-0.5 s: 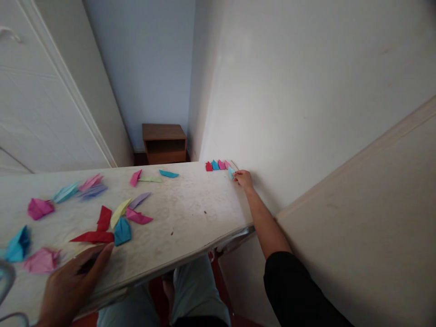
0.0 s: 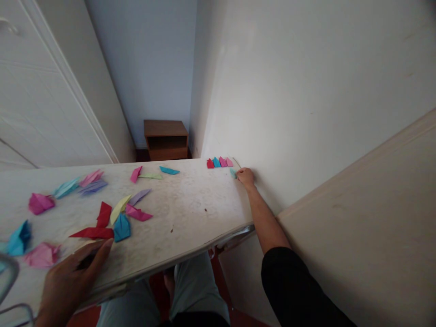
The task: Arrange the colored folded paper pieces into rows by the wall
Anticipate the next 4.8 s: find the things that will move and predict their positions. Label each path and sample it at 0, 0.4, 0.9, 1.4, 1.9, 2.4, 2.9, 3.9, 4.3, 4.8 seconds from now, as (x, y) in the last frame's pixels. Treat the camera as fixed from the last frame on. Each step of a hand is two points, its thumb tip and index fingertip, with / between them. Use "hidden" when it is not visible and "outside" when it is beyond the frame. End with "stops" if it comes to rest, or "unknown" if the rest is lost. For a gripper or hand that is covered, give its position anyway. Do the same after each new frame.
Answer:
pink folded paper: (42, 255) (42, 255) (42, 255) (42, 255) (42, 255) (42, 255) (49, 265) (56, 257) (71, 247) (106, 232)
right hand: (238, 175)/(236, 175) (238, 174)/(237, 174) (239, 170)/(239, 169) (168, 215)/(164, 216) (160, 222)/(158, 224) (160, 225)/(161, 224) (159, 224)/(161, 224) (160, 223)/(160, 223) stops

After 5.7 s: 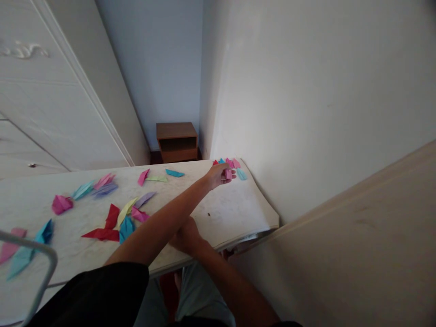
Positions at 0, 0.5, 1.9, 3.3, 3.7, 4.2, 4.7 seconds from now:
left hand: (233, 168)/(232, 171) (238, 176)/(232, 172) (235, 181)/(236, 179) (154, 232)/(160, 229) (96, 266)/(93, 278) (87, 270)/(98, 267) (86, 269)/(97, 267)
right hand: (167, 232)/(165, 230) (161, 236)/(163, 227) (158, 236)/(160, 227) (164, 230)/(160, 232) (162, 230)/(159, 233) (132, 221)/(133, 220) (87, 191)/(78, 184)

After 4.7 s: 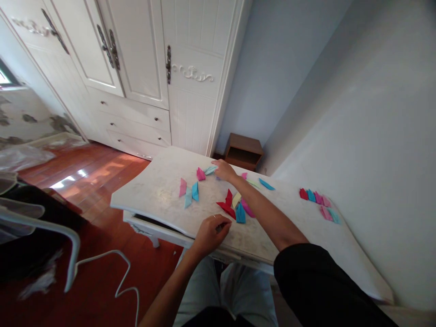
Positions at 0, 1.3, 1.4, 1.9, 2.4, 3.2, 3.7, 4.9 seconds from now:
light blue folded paper: (211, 170) (241, 207) (245, 214) (263, 216) (277, 221) (311, 207) (316, 206) (321, 206)
left hand: (229, 224)/(231, 226) (235, 216)/(227, 197) (242, 218)/(241, 205) (263, 223)/(259, 224) (278, 231)/(271, 237) (273, 237)/(271, 236) (275, 238)/(272, 238) (275, 239)/(273, 238)
right hand: (217, 170)/(211, 163) (249, 208)/(239, 201) (253, 214)/(243, 209) (275, 224)/(267, 218) (281, 218)/(276, 219) (316, 205)/(313, 206) (304, 217)/(305, 210) (307, 215)/(308, 208)

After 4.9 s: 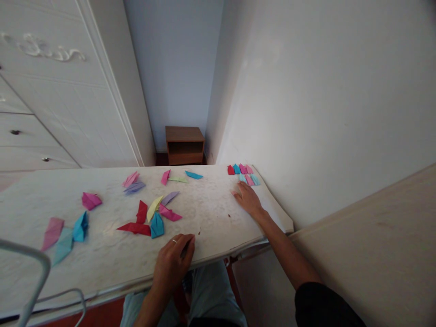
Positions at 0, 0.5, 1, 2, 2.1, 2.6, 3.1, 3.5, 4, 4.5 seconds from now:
red folded paper: (136, 228) (136, 228) (136, 228) (129, 230) (121, 234) (115, 235) stops
bright blue folded paper: (157, 225) (157, 225) (157, 225) (157, 225) (157, 225) (160, 228) (143, 230) (145, 239) (179, 221) (220, 186)
left hand: (193, 241)/(195, 239) (190, 242)/(194, 242) (83, 238)/(89, 233) (112, 237)/(124, 230) (104, 236)/(114, 227) (166, 237)/(160, 221) (135, 249)/(138, 234) (134, 247)/(154, 238) (184, 230)/(175, 216) (223, 185)/(217, 185)
right hand: (234, 192)/(235, 184) (194, 231)/(194, 238) (200, 226)/(199, 235) (195, 228)/(196, 235) (195, 229)/(196, 235) (195, 229)/(196, 235) (196, 229)/(196, 235) (196, 230)/(196, 236) (197, 230)/(196, 237) (200, 233)/(200, 240)

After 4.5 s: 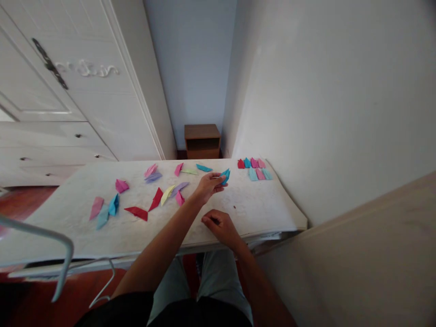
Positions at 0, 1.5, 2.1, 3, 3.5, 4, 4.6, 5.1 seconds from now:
bright blue folded paper: (225, 177) (244, 173) stops
lavender folded paper: (153, 177) (153, 177) (153, 177) (153, 177) (153, 177) (150, 180) (146, 183) (161, 202)
left hand: (227, 176)/(223, 176) (245, 183)/(246, 178) (244, 182)/(248, 174) (181, 215)/(183, 217) (164, 227)/(166, 228) (156, 223)/(159, 224) (156, 222)/(160, 223) (152, 218)/(156, 215)
right hand: (203, 218)/(203, 224) (219, 217)/(218, 225) (219, 217)/(219, 225) (216, 212)/(217, 217) (166, 180)/(161, 174) unknown

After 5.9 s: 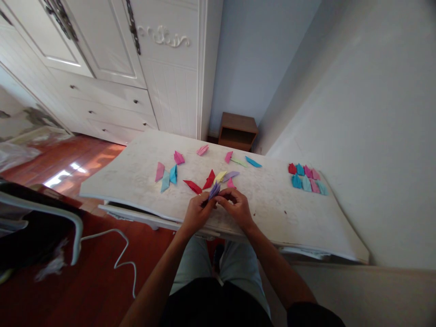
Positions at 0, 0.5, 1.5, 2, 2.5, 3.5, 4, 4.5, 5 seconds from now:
lavender folded paper: (215, 191) (222, 194) (281, 166) (283, 164) (285, 163) stops
pink folded paper: (202, 150) (202, 150) (202, 150) (202, 150) (202, 150) (202, 150) (202, 151) (207, 146) (216, 170)
left hand: (217, 198)/(218, 202) (221, 203)/(222, 205) (220, 200)/(220, 199) (221, 202)/(219, 200) (220, 201)/(219, 199) (218, 199)/(219, 200) (199, 155)/(201, 151) (208, 150)/(206, 150) (216, 173)/(223, 172)
right hand: (217, 198)/(219, 196) (226, 192)/(226, 195) (285, 162)/(285, 163) (269, 171)/(274, 168) (274, 168)/(277, 166) (251, 204)/(246, 206) stops

